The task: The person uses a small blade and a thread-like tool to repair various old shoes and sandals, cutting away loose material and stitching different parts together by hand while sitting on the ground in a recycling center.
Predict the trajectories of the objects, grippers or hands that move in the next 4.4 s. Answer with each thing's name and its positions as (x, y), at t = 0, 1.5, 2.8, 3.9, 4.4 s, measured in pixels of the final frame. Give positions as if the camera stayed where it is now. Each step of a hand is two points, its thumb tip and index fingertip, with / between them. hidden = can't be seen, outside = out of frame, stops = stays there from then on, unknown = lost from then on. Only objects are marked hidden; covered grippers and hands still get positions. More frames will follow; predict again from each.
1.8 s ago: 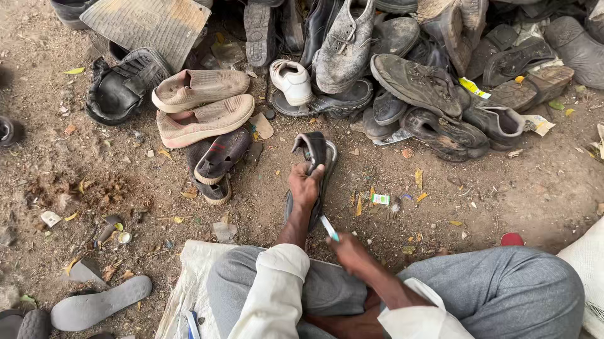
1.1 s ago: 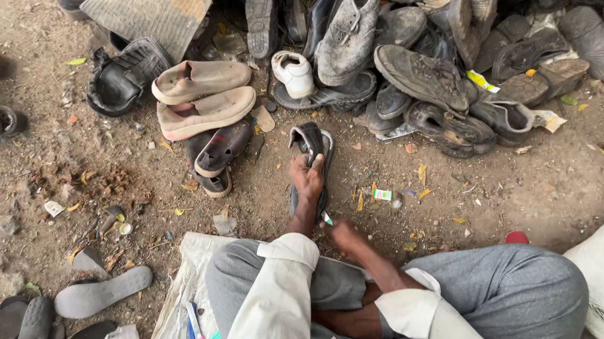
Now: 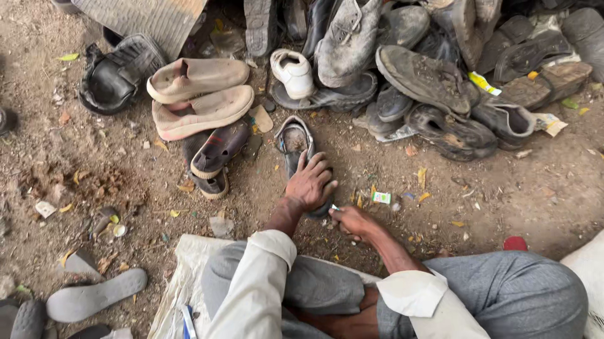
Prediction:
knife with teal handle: (334, 209) (346, 196) (338, 220) (338, 206) (331, 220)
black shoe upper: (304, 165) (284, 200) (286, 196) stops
left hand: (336, 184)/(329, 175) (329, 194)/(313, 173) (326, 171)/(314, 171) (329, 168)/(325, 160) (323, 162)/(322, 153)
right hand: (332, 211)/(336, 225) (343, 202)/(352, 212) (336, 229)/(340, 239) (339, 214)/(342, 224) (333, 229)/(335, 241)

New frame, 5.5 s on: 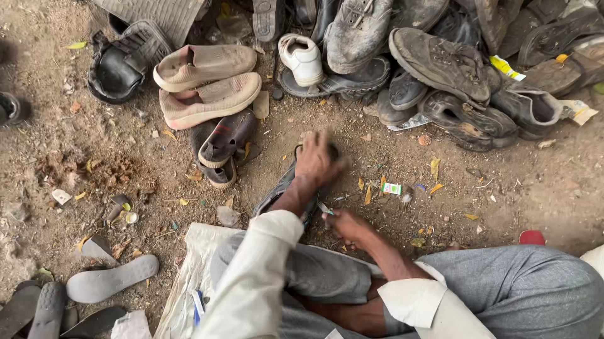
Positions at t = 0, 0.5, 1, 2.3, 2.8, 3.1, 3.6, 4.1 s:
knife with teal handle: (327, 210) (324, 225) (314, 244) (355, 197) (392, 196) (385, 197) (377, 185) (373, 196)
black shoe upper: (296, 184) (297, 183) (295, 177) (262, 185) hidden hidden hidden hidden
black rubber sole with grid heel: hidden hidden hidden (313, 197) (313, 197) (313, 197) (312, 183) hidden
left hand: (344, 159)/(328, 130) (345, 170)/(338, 143) (345, 163)/(333, 137) (290, 180)/(285, 168) (124, 247)/(112, 229) (176, 233)/(161, 218) (316, 203)/(294, 184) (219, 121)/(203, 109)
right hand: (325, 218)/(328, 228) (320, 229)/(322, 239) (309, 245)/(310, 256) (357, 214)/(364, 213) (396, 218)/(404, 214) (387, 216)/(395, 209) (378, 202)/(387, 195) (372, 208)/(377, 203)

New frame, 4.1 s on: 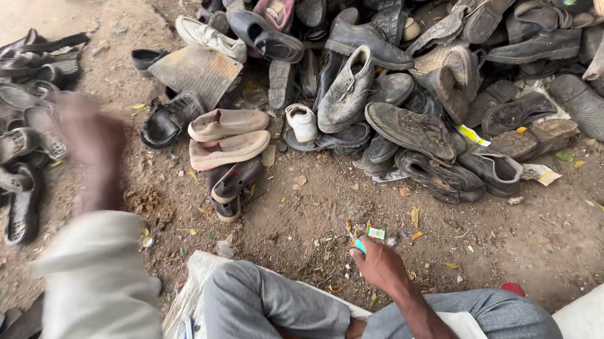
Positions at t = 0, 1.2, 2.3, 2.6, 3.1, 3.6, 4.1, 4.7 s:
knife with teal handle: (358, 242) (370, 234) (362, 226) (346, 232) (323, 233) (311, 220) (324, 236) (326, 238)
dusty grey lace-up shoe: (345, 90) (303, 208) (307, 211) (308, 212) (307, 209) (300, 208) (301, 208) (305, 207)
left hand: (229, 167)/(219, 157) (343, 233)/(317, 219) (312, 235)/(296, 208) (290, 232)/(286, 228) (303, 229)/(300, 224) (305, 232)/(305, 226) (307, 227)/(305, 226) (306, 223)/(308, 223)
right hand: (355, 252)/(362, 250) (367, 237)/(374, 235) (365, 238)/(371, 239) (353, 245)/(357, 244) (330, 241)/(335, 241) (324, 234)/(325, 236) (334, 252)/(338, 246) (334, 252)/(338, 249)

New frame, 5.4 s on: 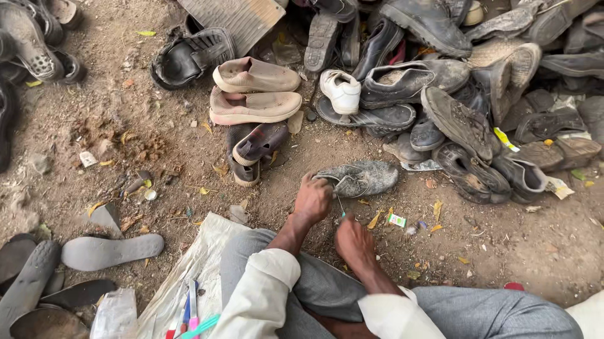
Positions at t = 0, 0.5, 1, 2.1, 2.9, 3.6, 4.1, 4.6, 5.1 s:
knife with teal handle: (343, 213) (343, 214) (338, 214) (335, 226) (345, 229) (333, 240) (339, 233) (364, 222) (354, 238)
dusty grey lace-up shoe: (353, 179) (356, 177) (358, 185) (361, 181) (365, 176) (361, 182) (360, 180) (352, 163) (352, 162)
left hand: (337, 195)/(332, 194) (337, 190)/(332, 193) (334, 188)/(331, 188) (343, 193)/(339, 196) (357, 201)/(348, 206) (356, 203)/(346, 211) (335, 219)/(340, 213) (362, 211)/(359, 205) (366, 201)/(361, 198)
right hand: (347, 225)/(348, 224) (346, 229)/(348, 228) (336, 224)/(335, 225) (331, 228)/(328, 236) (338, 236)/(335, 243) (327, 241)/(323, 251) (336, 241)/(336, 248) (364, 226)/(363, 241) (351, 238)/(345, 248)

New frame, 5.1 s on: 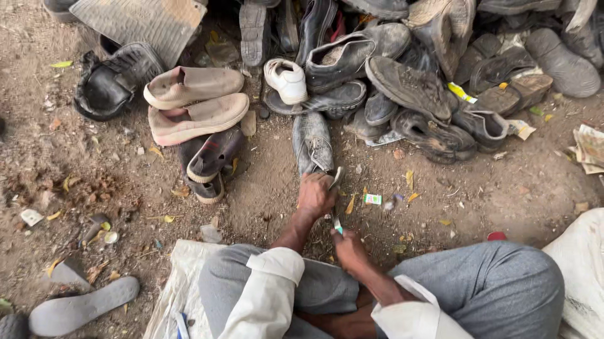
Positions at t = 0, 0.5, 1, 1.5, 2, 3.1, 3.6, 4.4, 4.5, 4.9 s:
knife with teal handle: (337, 224) (330, 220) (331, 211) (325, 208) (331, 213) (340, 195) (341, 199) (342, 202) stops
dusty grey lace-up shoe: (314, 151) (314, 144) (313, 149) (310, 143) (314, 148) (305, 150) (307, 153) (305, 162) stops
worn brownish insole: hidden hidden hidden hidden hidden hidden hidden (334, 203) (338, 206) (285, 210)
left hand: (338, 185)/(333, 184) (338, 182)/(334, 185) (339, 179)/(335, 184) (337, 174)/(336, 177) (336, 180)/(334, 183) (320, 191)/(317, 183) (321, 190)/(312, 186) (350, 227)/(351, 224) (356, 238)/(357, 232) (247, 235)/(252, 233)
right hand: (334, 225)/(331, 236) (323, 222)/(322, 234) (326, 216)/(325, 228) (320, 217)/(318, 227) (324, 216)/(320, 225) (346, 205)/(353, 213) (347, 210)/(351, 219) (345, 210)/(344, 214) (344, 212)/(343, 215) (341, 210)/(348, 219)

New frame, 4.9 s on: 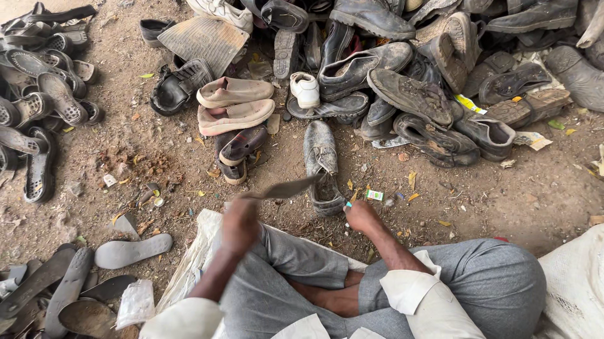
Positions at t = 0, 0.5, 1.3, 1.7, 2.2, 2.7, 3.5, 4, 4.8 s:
knife with teal handle: (348, 203) (342, 202) (368, 174) (357, 206) (355, 205) (351, 192) (345, 193) (338, 214) (335, 206)
dusty grey lace-up shoe: (322, 167) (322, 167) (319, 167) (317, 163) (302, 192) (298, 188) (305, 192) stops
left hand: (252, 204)/(257, 204) (101, 273)/(105, 267) (328, 198)/(320, 201) (344, 187)/(337, 183) (354, 180)/(344, 182) (335, 181)/(333, 174) (337, 179)/(330, 181) (334, 176)/(328, 178) (330, 174)/(319, 173)
right hand: (345, 208)/(352, 218) (341, 209)/(348, 216) (365, 189)/(363, 193) (356, 218)/(354, 219) (353, 209)/(352, 212) (350, 198)/(351, 198) (343, 199)/(347, 201) (335, 217)/(339, 219) (333, 211)/(339, 214)

